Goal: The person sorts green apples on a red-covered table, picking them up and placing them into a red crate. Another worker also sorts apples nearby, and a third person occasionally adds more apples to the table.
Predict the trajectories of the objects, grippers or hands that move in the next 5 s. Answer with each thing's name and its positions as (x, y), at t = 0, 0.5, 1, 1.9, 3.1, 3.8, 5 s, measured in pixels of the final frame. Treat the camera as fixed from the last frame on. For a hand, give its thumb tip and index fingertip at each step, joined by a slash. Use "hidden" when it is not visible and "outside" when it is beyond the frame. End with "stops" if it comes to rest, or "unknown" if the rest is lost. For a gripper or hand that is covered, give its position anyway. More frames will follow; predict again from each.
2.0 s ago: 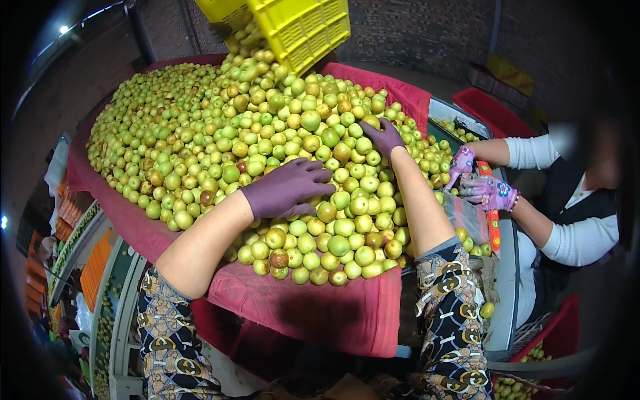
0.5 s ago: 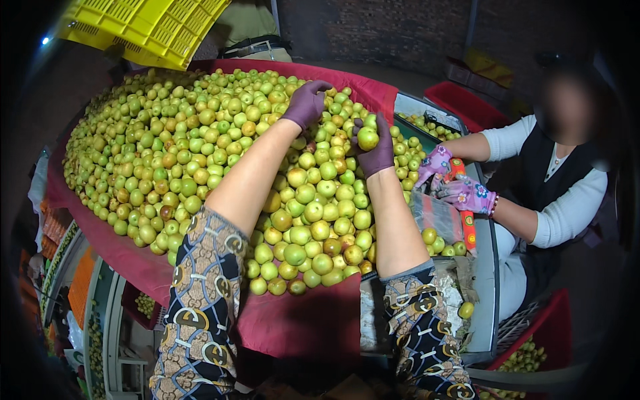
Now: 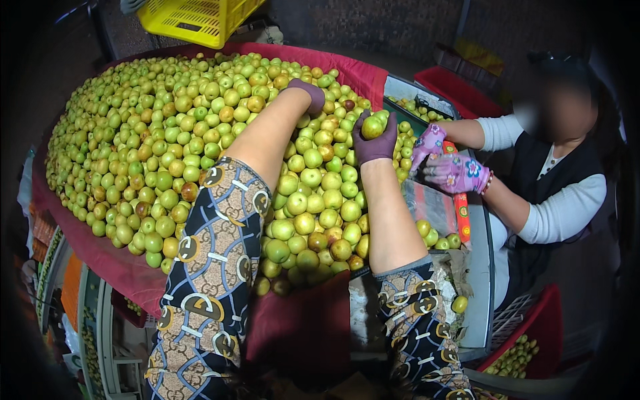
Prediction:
pair of green apples: (374, 125) (373, 127) (346, 134) (359, 205) (356, 210) outside hidden
left hand: (317, 112)/(313, 107) (307, 138)/(306, 129) (314, 166)/(313, 165) (344, 245)/(353, 196) (351, 244)/(337, 210) (314, 180)/(301, 170) (322, 321)/(349, 305)
right hand: (396, 111)/(373, 111) (392, 109)/(370, 107) (385, 104)/(343, 103) (408, 185)/(349, 171) (383, 194)/(349, 189) (401, 387)/(343, 380) (325, 330)/(325, 311)

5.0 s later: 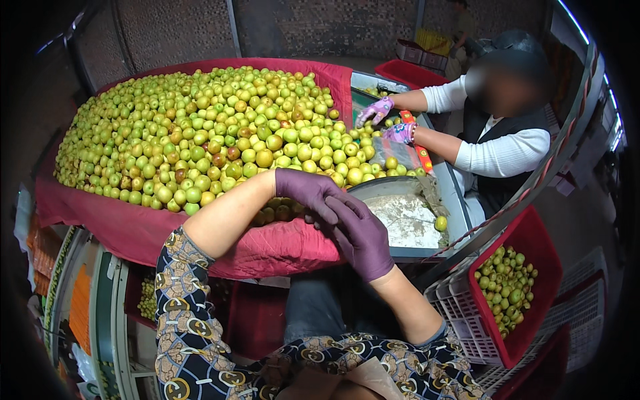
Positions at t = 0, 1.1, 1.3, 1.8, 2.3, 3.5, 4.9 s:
left hand: (332, 226)/(349, 219) (272, 156)/(274, 144) (270, 158)/(271, 142) (266, 162)/(265, 144) (287, 153)/(286, 122) (293, 161)/(292, 136) (290, 164)/(290, 138)
right hand: (336, 227)/(333, 198) (307, 265)/(293, 235) (283, 161)/(286, 141) (305, 121)/(306, 111) (285, 127)/(279, 130) (301, 91)/(300, 97) (347, 127)/(344, 122)

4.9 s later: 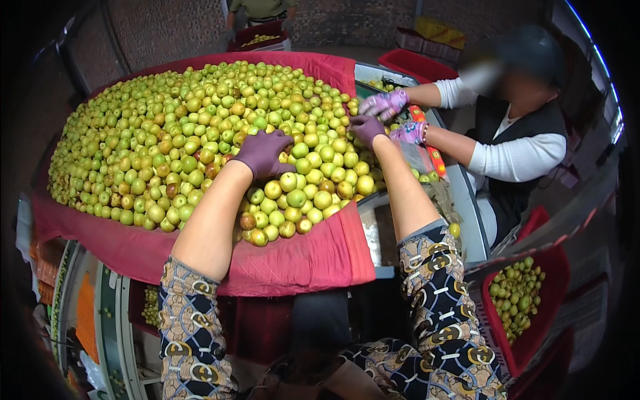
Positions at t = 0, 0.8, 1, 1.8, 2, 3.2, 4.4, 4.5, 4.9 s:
yellow-brown apple: hidden hidden (330, 132) (359, 131) (355, 204) hidden hidden hidden hidden
right hand: (348, 125)/(344, 120) (341, 144)/(343, 142) (340, 150)/(342, 143) (341, 139)/(343, 124) (336, 208)/(335, 185) (296, 156)/(304, 134) (305, 148)/(300, 133) (302, 151)/(299, 134) (296, 146)/(297, 137)

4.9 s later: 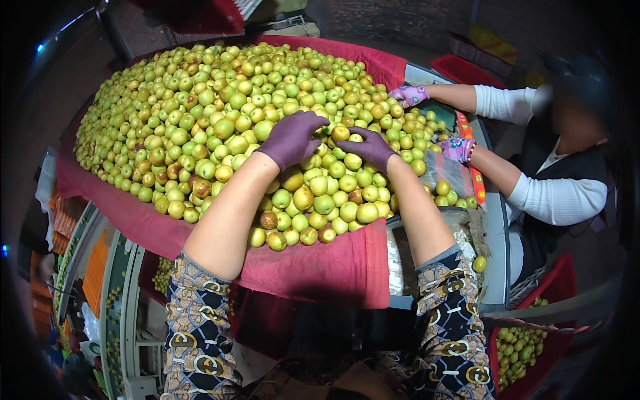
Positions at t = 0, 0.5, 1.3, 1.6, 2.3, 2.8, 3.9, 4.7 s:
yellow-orange blemished apple: (340, 134) (334, 140) (356, 131) (393, 228) (400, 239) (457, 330) hidden hidden
left hand: (318, 144)/(325, 125) (342, 149)/(338, 133) (365, 153)/(364, 132) (385, 247)/(405, 200) (386, 217)/(412, 220) (457, 326)/(470, 307) (344, 204)/(358, 172) (292, 161)/(297, 148)
right hand: (338, 144)/(340, 133) (339, 149)/(338, 140) (343, 165)/(340, 144) (340, 168)/(340, 142) (341, 164)/(338, 143) (343, 162)/(339, 144) (350, 167)/(345, 145) (339, 140)/(348, 114)

